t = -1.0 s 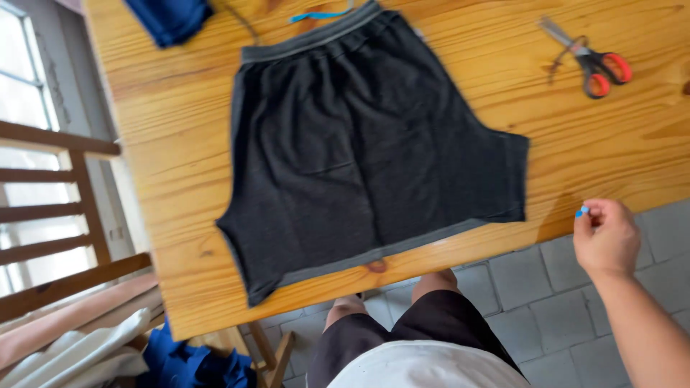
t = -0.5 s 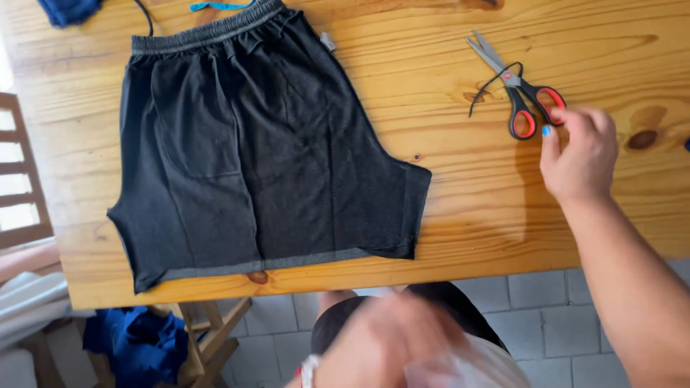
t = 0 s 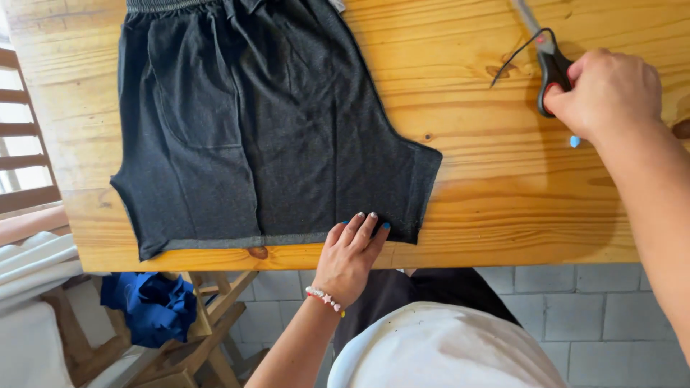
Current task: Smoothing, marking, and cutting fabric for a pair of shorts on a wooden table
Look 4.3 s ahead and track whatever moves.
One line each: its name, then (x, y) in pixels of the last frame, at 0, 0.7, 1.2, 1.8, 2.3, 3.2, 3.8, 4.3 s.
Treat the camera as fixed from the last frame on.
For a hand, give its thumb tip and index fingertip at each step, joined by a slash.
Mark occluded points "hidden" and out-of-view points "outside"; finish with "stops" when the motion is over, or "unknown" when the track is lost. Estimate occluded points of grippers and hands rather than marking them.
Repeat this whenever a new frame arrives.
red and black scissors: (548, 52) (540, 191) (458, 317) (396, 301) (393, 287) (425, 286) (438, 221) (473, 256)
thin black fabric scrap: (517, 52) (520, 162) (513, 169) stops
left hand: (372, 247)/(386, 228) (382, 264)/(383, 230) (362, 258)/(378, 242) (379, 224)/(384, 220) (381, 241)/(389, 220) (378, 209)/(385, 201) (387, 226)/(395, 221) (386, 247)/(404, 227)
right hand: (553, 89)/(568, 80) (531, 225)/(543, 211) (460, 344)/(464, 342) (385, 336)/(388, 336) (376, 305)/(374, 309) (380, 301)/(395, 289) (401, 232)/(415, 228) (438, 263)/(451, 263)

